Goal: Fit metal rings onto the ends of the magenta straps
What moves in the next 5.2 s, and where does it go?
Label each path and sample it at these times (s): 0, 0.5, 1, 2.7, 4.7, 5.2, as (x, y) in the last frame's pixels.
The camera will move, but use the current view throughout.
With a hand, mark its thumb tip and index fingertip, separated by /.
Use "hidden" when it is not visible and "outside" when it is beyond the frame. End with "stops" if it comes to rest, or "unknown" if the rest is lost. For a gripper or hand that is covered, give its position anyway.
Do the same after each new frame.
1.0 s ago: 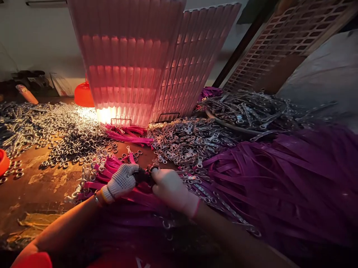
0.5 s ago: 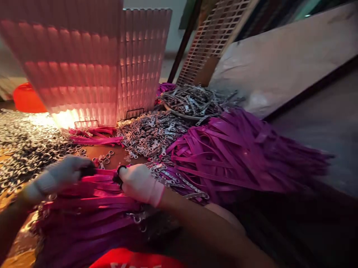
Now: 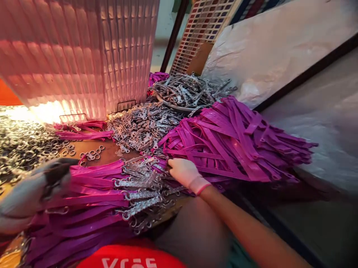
handful of metal rings: (51, 186) (92, 195) (92, 204) hidden hidden (101, 179)
left hand: (74, 176)/(80, 163) (100, 175)/(111, 173) (110, 181)/(106, 189) unknown
right hand: (170, 168)/(168, 169) (175, 169)/(172, 172) (113, 185)/(99, 177) (134, 153)/(128, 154) (174, 179)/(171, 181) (187, 186)/(178, 191)

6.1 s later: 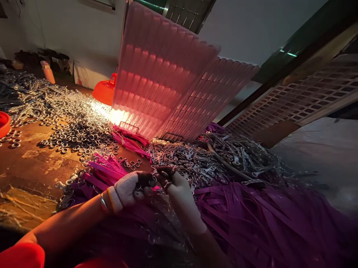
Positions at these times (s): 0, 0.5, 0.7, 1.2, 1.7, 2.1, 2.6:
handful of metal rings: (141, 189) (142, 169) (135, 179) (141, 185) (150, 186) hidden hidden
long silver metal clasp: (167, 195) (158, 199) (173, 214) (180, 220) hidden hidden hidden
left hand: (153, 177)/(154, 180) (144, 174)/(149, 171) (144, 167)/(149, 172) (153, 175)/(151, 177) (160, 191)/(156, 190) (161, 155)/(159, 156) unknown
right hand: (158, 175)/(156, 171) (157, 188)/(151, 181) (159, 173)/(155, 171) (171, 186)/(160, 172) (158, 193)/(165, 197) (181, 178)/(179, 181) (178, 179)/(170, 174)

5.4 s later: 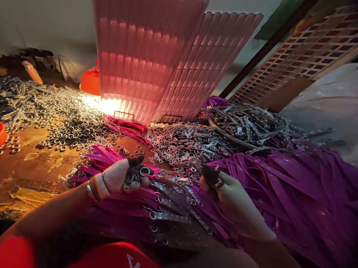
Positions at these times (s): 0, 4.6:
handful of metal rings: (133, 176) (130, 158)
left hand: (146, 160)/(150, 175) (141, 155)/(151, 152)

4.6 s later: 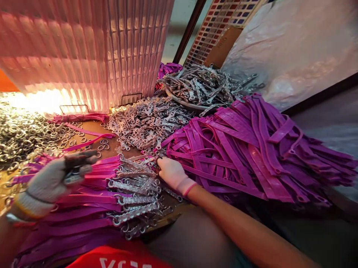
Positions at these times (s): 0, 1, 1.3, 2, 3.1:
handful of metal rings: (73, 173) (92, 192) (92, 194) (91, 198) (102, 194)
long silver metal clasp: hidden (113, 191) (110, 189) (145, 204) hidden
left hand: (89, 162)/(100, 155) (100, 168)/(105, 181) unknown
right hand: (162, 167)/(159, 167) (116, 190)/(101, 178) (112, 192)/(95, 181) (118, 177)/(110, 166) (126, 189)/(123, 182)

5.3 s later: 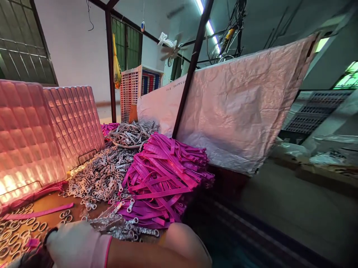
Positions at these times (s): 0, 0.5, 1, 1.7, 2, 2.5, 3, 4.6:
handful of metal rings: hidden hidden outside (57, 264) outside outside outside hidden
long silver metal clasp: hidden hidden hidden (131, 219) (139, 210) hidden hidden hidden
right hand: outside/(53, 251) outside (115, 209)/(113, 211) (141, 220)/(138, 223) (146, 201)/(144, 204) (139, 217)/(137, 218) (102, 244)/(87, 240) (70, 223)/(66, 226)

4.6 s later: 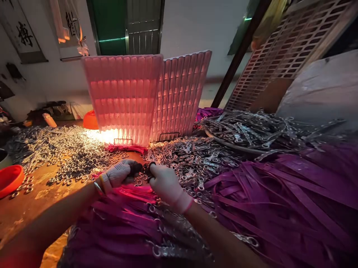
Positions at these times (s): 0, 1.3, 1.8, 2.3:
left hand: (140, 167)/(138, 172) (128, 190)/(134, 191) (84, 158)/(86, 159) unknown
right hand: (153, 175)/(150, 175) (169, 209)/(168, 208) unknown

